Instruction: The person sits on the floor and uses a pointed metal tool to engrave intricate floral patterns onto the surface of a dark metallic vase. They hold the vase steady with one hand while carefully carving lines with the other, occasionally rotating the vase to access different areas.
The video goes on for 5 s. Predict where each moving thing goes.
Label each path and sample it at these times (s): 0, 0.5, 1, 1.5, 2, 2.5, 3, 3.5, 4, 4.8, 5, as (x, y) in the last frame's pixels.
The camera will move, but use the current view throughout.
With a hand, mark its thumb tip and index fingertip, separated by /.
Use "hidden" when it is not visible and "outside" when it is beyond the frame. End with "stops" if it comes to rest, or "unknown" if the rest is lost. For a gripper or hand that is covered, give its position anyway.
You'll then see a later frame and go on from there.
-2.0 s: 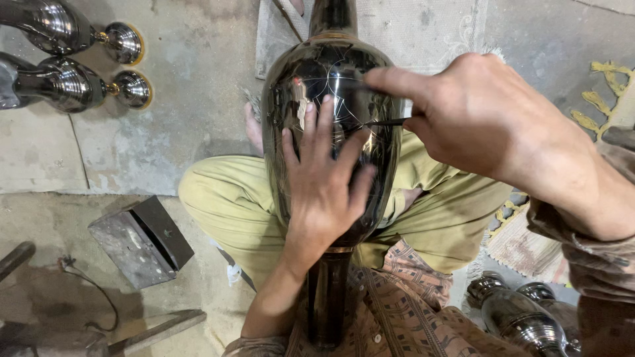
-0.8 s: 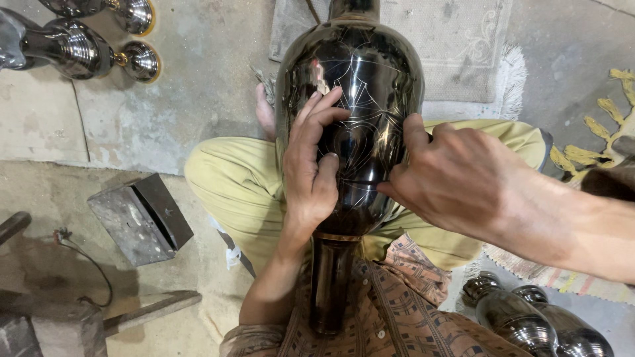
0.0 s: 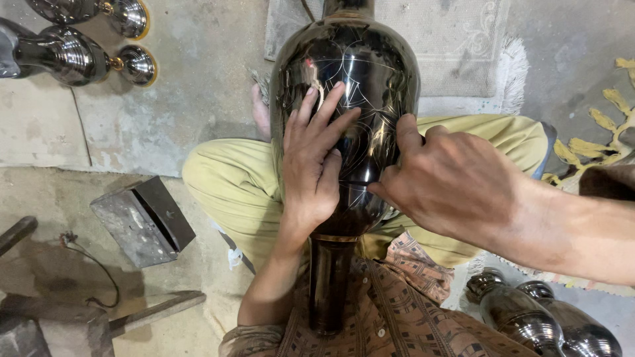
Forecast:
two-pronged metal divider compass: (402, 159) (420, 159) (431, 154) (430, 151) (395, 161) (393, 160) (415, 160) (421, 158) (418, 159) (430, 149) (429, 150)
left hand: (335, 157)/(354, 109) (336, 155)/(361, 111) (334, 157)/(362, 113) (329, 157)/(343, 103) (317, 146)/(333, 108) (316, 147)/(335, 105) (315, 145)/(335, 106) (314, 151)/(335, 106) stops
right hand: (373, 187)/(415, 176) (412, 183)/(432, 168) (444, 178)/(445, 153) (441, 170)/(432, 154) (378, 196)/(415, 176) (381, 192)/(437, 183) (423, 167)/(439, 168) (426, 174)/(441, 159) (414, 177)/(439, 162) (445, 158)/(457, 150) (445, 160)/(440, 152)

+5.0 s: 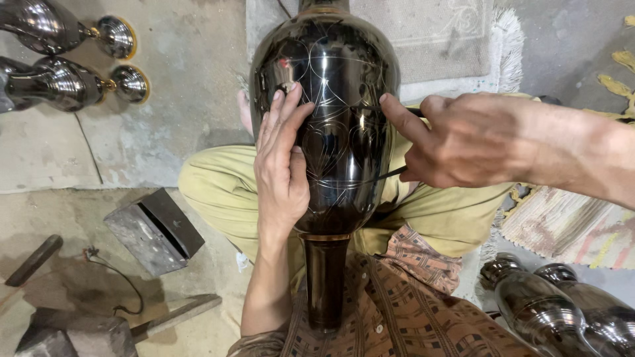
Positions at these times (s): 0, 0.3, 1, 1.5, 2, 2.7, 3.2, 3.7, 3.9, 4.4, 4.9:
large black engraved vase: (325, 129) (326, 131) (333, 139) (331, 136) (330, 141) (332, 137) (332, 138) (332, 138) (332, 137) (323, 136) (320, 135)
two-pronged metal divider compass: (414, 141) (433, 84) (428, 48) (458, 99) (459, 107) (457, 103) (452, 101) (447, 102) (438, 103) (387, 158) (381, 159)
left hand: (291, 153)/(309, 104) (283, 143)/(283, 100) (250, 114)/(261, 82) (261, 141)/(252, 108) (386, 182)/(378, 134) (385, 178)/(378, 121) (386, 177)/(377, 121) (386, 177)/(377, 121) (378, 164)/(366, 126) (294, 154)/(303, 128) (293, 153)/(304, 127)
right hand: (431, 150)/(426, 142) (436, 92)/(435, 109) (450, 50)/(415, 60) (453, 102)/(437, 90) (437, 129)/(440, 61) (437, 123)/(431, 59) (438, 122)/(426, 60) (435, 122)/(418, 57) (428, 122)/(398, 55) (415, 156)/(384, 155) (396, 166)/(400, 159)

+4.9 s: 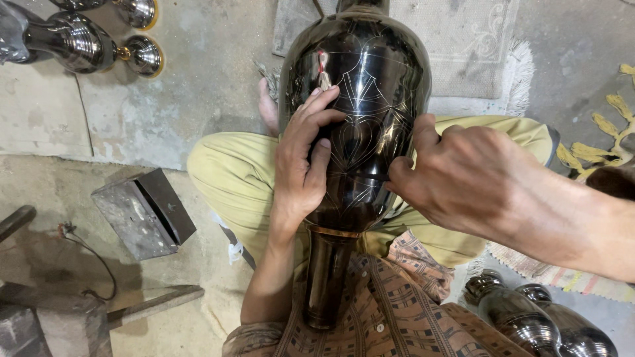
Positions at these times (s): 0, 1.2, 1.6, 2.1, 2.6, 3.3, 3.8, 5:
two-pronged metal divider compass: (409, 157) (434, 156) (437, 154) (438, 149) (422, 132) (400, 148) (400, 146) (408, 148)
left hand: (323, 142)/(339, 117) (322, 148)/(338, 117) (320, 146)/(338, 117) (318, 145)/(336, 113) (324, 140)/(330, 98) (319, 141)/(330, 98) (323, 137)/(331, 96) (324, 139)/(334, 100)
right hand: (425, 165)/(426, 159) (445, 159)/(437, 146) (445, 157)/(435, 141) (450, 149)/(468, 125) (422, 175)/(439, 157) (407, 144)/(405, 143) (403, 146)/(407, 141) (399, 155)/(413, 114)

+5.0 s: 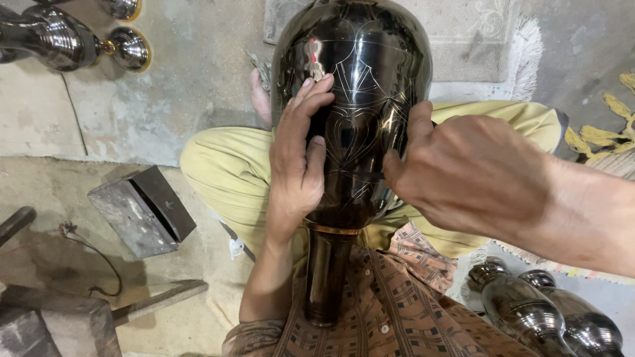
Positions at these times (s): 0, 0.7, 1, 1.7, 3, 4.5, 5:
large black engraved vase: (349, 117) (354, 117) (351, 119) (353, 117) (353, 119) (351, 105) (352, 92)
two-pronged metal divider compass: (409, 147) (429, 148) (431, 150) (441, 150) hidden (510, 179) (452, 205)
left hand: (319, 139)/(329, 97) (342, 150)/(370, 108) (347, 151)/(382, 101) (349, 151)/(382, 102) (313, 122)/(324, 71) (292, 201)/(264, 152) (333, 228)/(281, 167)
right hand: (399, 155)/(414, 109) (423, 158)/(422, 115) (431, 155)/(422, 123) (429, 154)/(414, 140) (437, 157)/(422, 123) (508, 155)/(501, 151) (446, 199)/(460, 196)

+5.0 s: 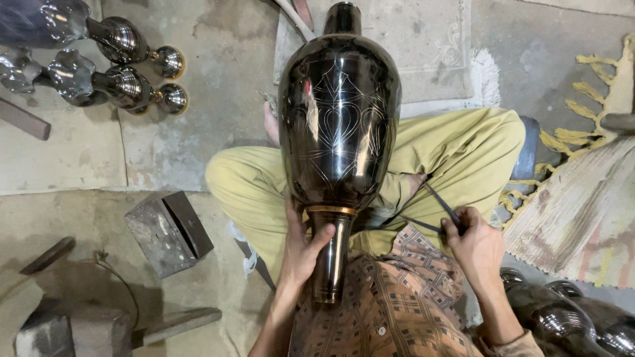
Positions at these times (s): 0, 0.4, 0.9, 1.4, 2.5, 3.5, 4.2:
large black engraved vase: (339, 125) (342, 124) (366, 157) (368, 162) (360, 162) (361, 140) (352, 129)
left hand: (329, 232)/(289, 192) (350, 260)/(325, 208) (297, 277)/(285, 220) (278, 258)/(271, 216) (262, 87)/(287, 70) (335, 138)/(312, 92) (328, 121)/(307, 72)
right hand: (444, 220)/(457, 217) (452, 159)/(468, 145) (455, 34)/(473, 9) (495, 56)/(495, 66) (490, 261)/(472, 261) (445, 266)/(431, 260) (400, 312)/(398, 294)

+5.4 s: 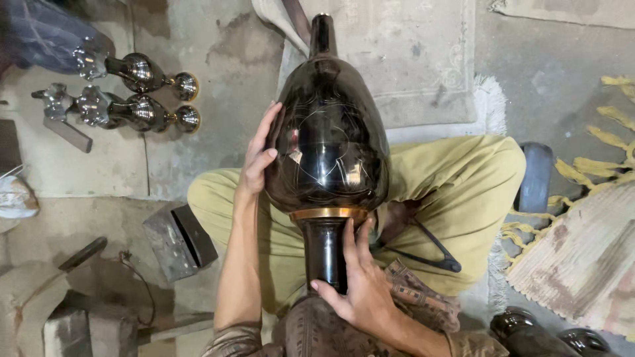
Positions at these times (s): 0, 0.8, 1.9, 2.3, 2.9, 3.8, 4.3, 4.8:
large black engraved vase: (326, 141) (332, 135) (346, 135) (347, 138) (349, 142) (341, 127) stops
two-pronged metal divider compass: (432, 252) (432, 252) (464, 233) (459, 171) (428, 134) (452, 144) (425, 122) (416, 119)
left hand: (272, 151)/(279, 104) (292, 144)/(300, 98) (290, 137)/(296, 109) (288, 135)/(295, 110) (289, 131)/(310, 128) (344, 169)/(331, 153) (379, 183)/(373, 141) (378, 183)/(373, 141)
right hand: (316, 284)/(359, 220) (366, 272)/(374, 221) (476, 236)/(477, 223) (450, 173)/(460, 168) (420, 135)/(411, 130) (432, 163)/(449, 117) (406, 144)/(406, 92) (401, 144)/(397, 89)

